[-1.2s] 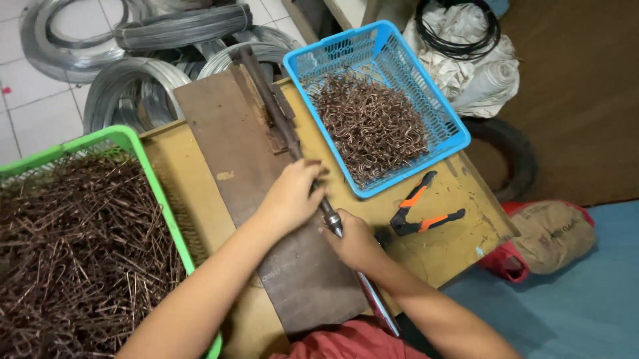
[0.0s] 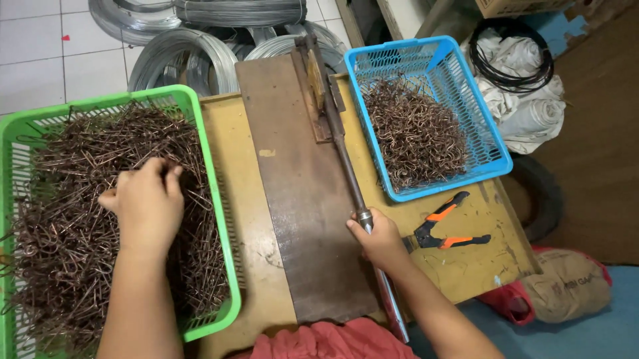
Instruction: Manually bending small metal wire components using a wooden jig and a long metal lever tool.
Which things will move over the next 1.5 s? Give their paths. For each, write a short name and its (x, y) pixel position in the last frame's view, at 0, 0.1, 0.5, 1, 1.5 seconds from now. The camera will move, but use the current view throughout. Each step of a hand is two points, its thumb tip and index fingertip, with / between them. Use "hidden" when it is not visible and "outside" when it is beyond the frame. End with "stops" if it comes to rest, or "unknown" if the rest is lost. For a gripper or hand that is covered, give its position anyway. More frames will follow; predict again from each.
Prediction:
small bunch of copper wire pieces: hidden (166, 155) (143, 161) (168, 161) (185, 159)
left hand: (174, 172)/(174, 171) (173, 165)/(171, 160) (121, 155)/(117, 148) (172, 171)/(170, 162) (170, 149)/(178, 141)

